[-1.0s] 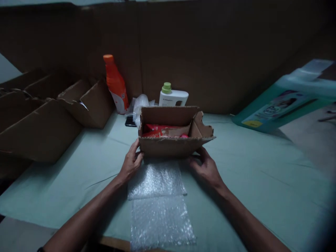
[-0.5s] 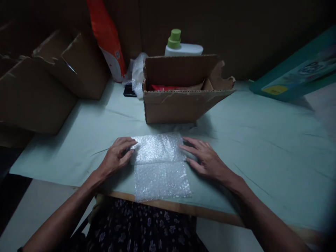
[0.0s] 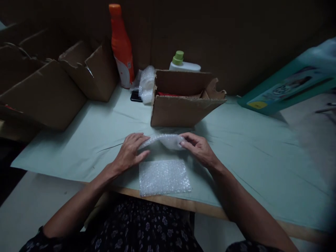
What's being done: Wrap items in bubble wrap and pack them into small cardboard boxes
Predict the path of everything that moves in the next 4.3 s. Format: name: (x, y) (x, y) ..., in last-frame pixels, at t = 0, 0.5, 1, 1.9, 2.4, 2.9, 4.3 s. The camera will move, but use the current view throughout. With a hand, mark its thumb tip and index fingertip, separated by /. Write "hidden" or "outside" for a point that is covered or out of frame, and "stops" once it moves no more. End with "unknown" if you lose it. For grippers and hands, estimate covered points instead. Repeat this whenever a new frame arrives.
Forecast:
clear bubble wrap sheet: (162, 141) (160, 148) (160, 148) (160, 151) (158, 158) (160, 155) (157, 162)
clear bubble wrap sheet: (164, 177) (164, 177) (164, 177) (177, 182) (227, 162) (229, 164) (229, 164)
left hand: (147, 151)/(148, 140) (142, 142)/(142, 132) (141, 144)/(140, 139) (136, 149)/(137, 151) (134, 171)/(136, 164) (142, 171)/(147, 166) (155, 157)/(157, 143)
right hand: (180, 141)/(177, 139) (178, 141)/(179, 131) (184, 136)/(182, 131) (191, 173)/(191, 172) (226, 165)/(224, 156) (171, 157)/(165, 157) (162, 157)/(159, 145)

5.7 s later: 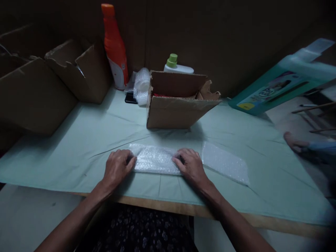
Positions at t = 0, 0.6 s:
clear bubble wrap sheet: (155, 160) (156, 167)
left hand: (133, 158)/(132, 159) (132, 153)/(132, 151)

